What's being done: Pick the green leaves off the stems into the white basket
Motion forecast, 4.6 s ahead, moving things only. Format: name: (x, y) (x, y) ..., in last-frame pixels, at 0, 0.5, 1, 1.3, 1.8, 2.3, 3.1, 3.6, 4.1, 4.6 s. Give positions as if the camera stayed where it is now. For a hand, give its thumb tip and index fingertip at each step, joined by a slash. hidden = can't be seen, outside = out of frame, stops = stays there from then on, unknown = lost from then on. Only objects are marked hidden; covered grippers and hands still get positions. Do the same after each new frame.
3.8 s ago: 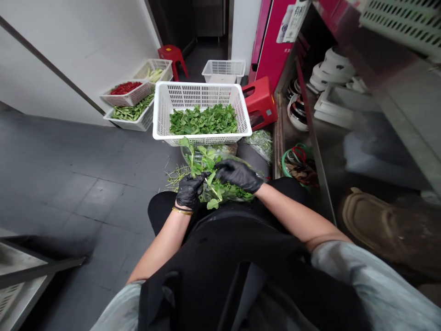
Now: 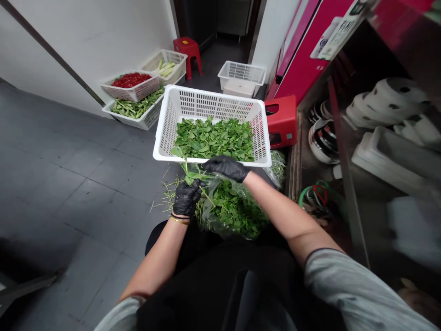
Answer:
bunch of leafy green stems: (191, 174) (194, 176) (178, 178) (191, 181) (181, 202) (186, 206) hidden hidden hidden hidden
leafy green sprig: hidden hidden hidden hidden hidden hidden hidden hidden (224, 189) (227, 205)
left hand: (203, 182)/(200, 185) (206, 189)/(203, 186) (193, 184)/(190, 182) (197, 190)/(196, 191) (182, 206)/(186, 204) (192, 192)/(194, 198) (203, 140)/(195, 132) (197, 185)/(195, 188) (192, 189)/(192, 183) (223, 210)/(221, 207)
right hand: (208, 168)/(209, 170) (199, 185)/(199, 183) (218, 141)/(225, 131) (187, 179)/(192, 182) (174, 187)/(176, 185) unknown

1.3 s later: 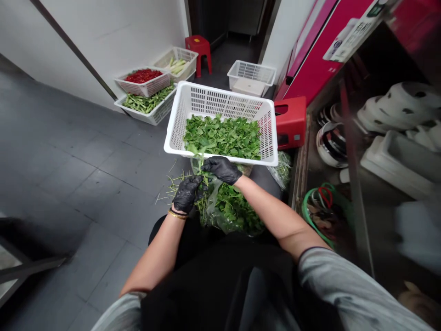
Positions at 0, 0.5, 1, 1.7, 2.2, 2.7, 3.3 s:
bunch of leafy green stems: (200, 171) (190, 190) (195, 193) hidden hidden hidden hidden
leafy green sprig: hidden hidden hidden hidden hidden (229, 184) (232, 197)
left hand: (205, 179)/(204, 181) (190, 194)/(194, 193) (201, 180)/(203, 186) (213, 132)/(206, 125) (205, 176)/(202, 179) (199, 180)/(198, 175) (229, 201)/(226, 199)
right hand: (196, 168)/(200, 173) (184, 174)/(186, 173) unknown

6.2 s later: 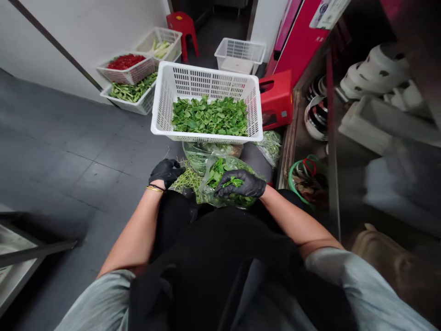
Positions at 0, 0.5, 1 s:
left hand: (191, 167)/(186, 166) (203, 168)/(202, 169) (202, 168)/(201, 171)

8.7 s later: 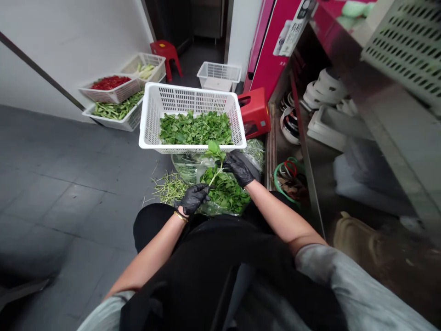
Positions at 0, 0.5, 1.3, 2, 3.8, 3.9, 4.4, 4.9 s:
leafy green sprig: (217, 165) (196, 171) (171, 165) (190, 180) (179, 169) (181, 172) (158, 165) (170, 173)
left hand: (212, 188)/(213, 189) (197, 170)/(199, 171) (170, 159)/(173, 165) (193, 184)/(188, 185) (179, 160)/(176, 163) (180, 162)/(177, 164) (159, 163)/(161, 164) (172, 172)/(176, 172)
right hand: (223, 157)/(219, 160) (198, 180)/(196, 173) unknown

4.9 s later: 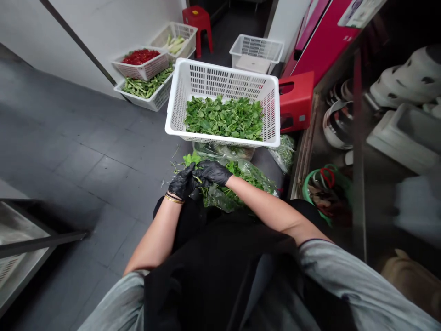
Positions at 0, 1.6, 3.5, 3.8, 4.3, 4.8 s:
leafy green sprig: (194, 165) (214, 180) hidden hidden hidden hidden
long-stemmed leafy sprigs: hidden hidden hidden (228, 168) (230, 189) (228, 193)
left hand: (196, 164)/(200, 164) (216, 185)/(216, 183) (217, 180)/(215, 181) (235, 186)/(233, 180) (229, 198)/(235, 202) (220, 197)/(222, 207)
right hand: (194, 170)/(197, 174) (213, 178)/(214, 177) unknown

